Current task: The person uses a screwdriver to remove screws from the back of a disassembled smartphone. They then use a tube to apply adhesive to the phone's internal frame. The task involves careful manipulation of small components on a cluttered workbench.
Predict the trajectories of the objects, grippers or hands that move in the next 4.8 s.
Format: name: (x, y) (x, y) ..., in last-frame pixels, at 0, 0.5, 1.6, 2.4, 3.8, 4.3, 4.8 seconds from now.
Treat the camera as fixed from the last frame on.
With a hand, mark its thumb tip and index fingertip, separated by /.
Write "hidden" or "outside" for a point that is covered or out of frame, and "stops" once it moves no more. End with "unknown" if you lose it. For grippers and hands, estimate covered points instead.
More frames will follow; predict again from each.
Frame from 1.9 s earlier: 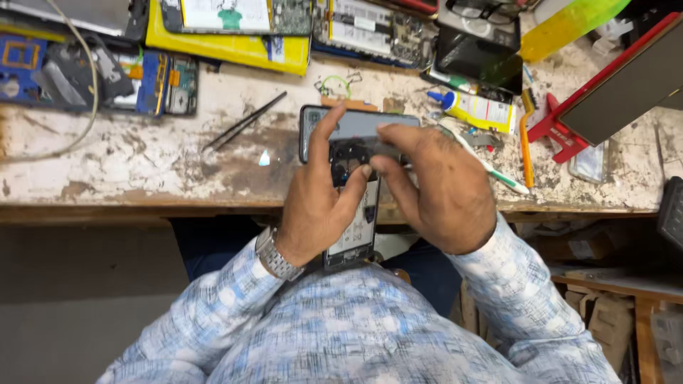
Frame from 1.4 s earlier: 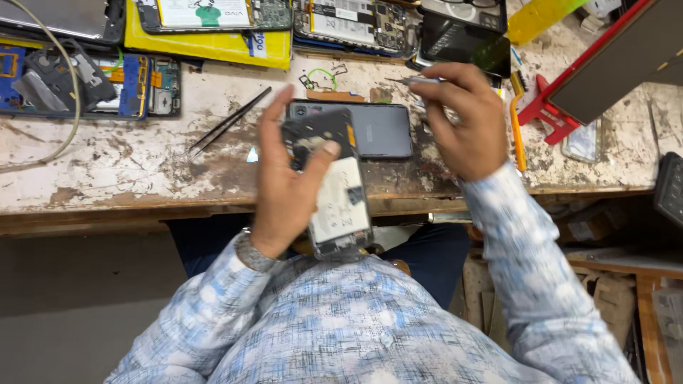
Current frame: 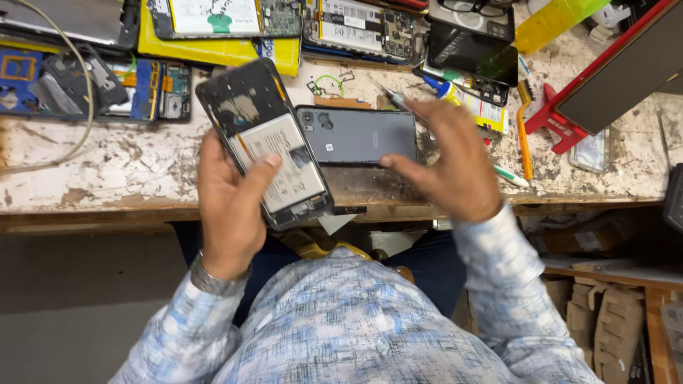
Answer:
opened smartphone with exposed white battery: (265, 144) (283, 134) (284, 132) (232, 137) (294, 148) (329, 149) (345, 166)
blue phone back cover with grey inside: (355, 135) (355, 134) (468, 63) (371, 121) stops
yellow and white adhesive tube: (479, 110) (479, 110) (479, 110) (479, 110) (482, 104) (463, 106) (427, 143)
small blue tube cap: (431, 82) (431, 82) (431, 82) (431, 82) (427, 100) (367, 110) (339, 174)
left hand: (272, 159)/(247, 115) (280, 145)/(270, 103) (283, 147)/(271, 104) (234, 150)/(219, 114) (296, 163)/(297, 143) (345, 168)/(343, 139) (358, 180)/(360, 173)
right hand: (384, 163)/(406, 102) (382, 166)/(400, 99) (500, 98)/(518, 89) (419, 163)/(406, 166) (491, 112)/(512, 93) (507, 112)/(501, 100) (479, 123)/(453, 126)

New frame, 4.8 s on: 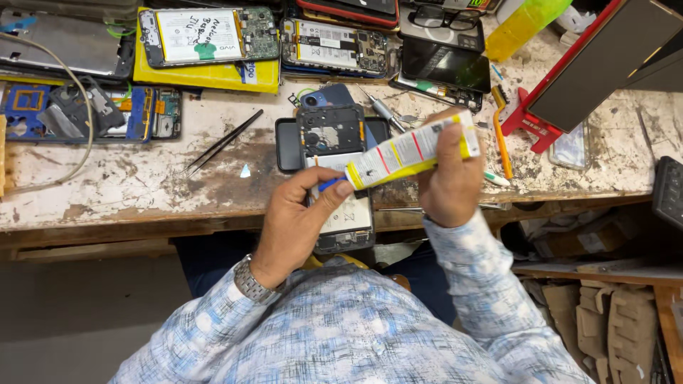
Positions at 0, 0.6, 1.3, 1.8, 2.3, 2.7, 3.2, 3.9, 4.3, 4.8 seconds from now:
opened smartphone with exposed white battery: (336, 177) (339, 181) (321, 182) (342, 181) (344, 183) (341, 182) (340, 180) (334, 175) (327, 170) (319, 160)
yellow and white adhesive tube: (412, 151) (401, 160) (488, 136) (415, 123) (406, 121) (412, 117) (419, 113) (422, 116) (410, 125) (405, 133)
small blue tube cap: (330, 185) (330, 189) (310, 189) (336, 201) (337, 204) (335, 203) (334, 204) (329, 199) (321, 192) (311, 182)
left hand: (348, 189)/(351, 184) (350, 191)/(351, 189) (333, 190)/(336, 190) (358, 204)/(359, 202) (359, 207)/(360, 204) (355, 206)/(358, 202) (356, 207)/(360, 204) (350, 201)/(355, 199) (342, 194)/(351, 194) (329, 183)/(343, 185)
right hand: (457, 130)/(434, 134) (406, 141)/(397, 149) (453, 134)/(477, 105) (415, 108)/(402, 111) (405, 103)/(393, 106) (410, 100)/(400, 107) (420, 94)/(411, 108) (424, 99)/(416, 117) (413, 107)/(412, 128) (409, 117)/(410, 132)

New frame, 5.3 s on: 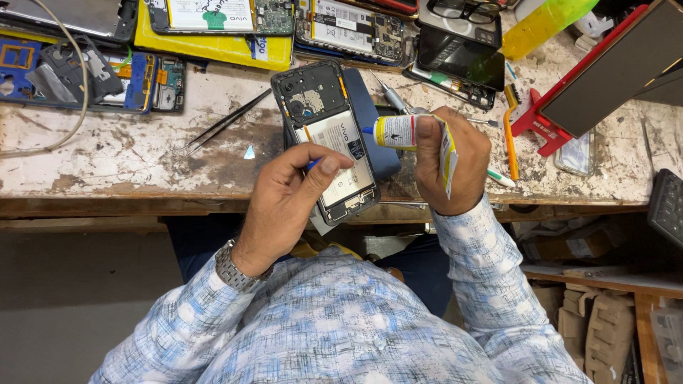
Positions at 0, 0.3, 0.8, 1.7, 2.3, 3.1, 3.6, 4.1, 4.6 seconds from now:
opened smartphone with exposed white battery: (326, 142) (321, 135) (316, 128) (324, 141) (306, 124) (297, 113) (298, 114) (304, 115) (316, 121)
yellow and white adhesive tube: (422, 132) (420, 138) (419, 145) (413, 136) (414, 159) (408, 169) (389, 183) (381, 186) (381, 178)
small blue tube cap: (314, 164) (307, 159) (301, 154) (312, 166) hidden hidden hidden hidden hidden
left hand: (333, 163)/(349, 165) (325, 155)/(344, 160) (322, 150)/(341, 153) (332, 165)/(348, 167) (312, 147)/(330, 150) (298, 135)/(320, 139) (293, 135)/(320, 143) (291, 142)/(320, 152) (304, 150)/(334, 166)
right hand: (423, 115)/(421, 132) (420, 123)/(422, 141) (415, 131)/(423, 148) (407, 119)/(423, 141) (405, 144)/(415, 152) (400, 156)/(409, 162) (379, 170)/(387, 175) (372, 172)/(380, 179) (372, 164)/(379, 168)

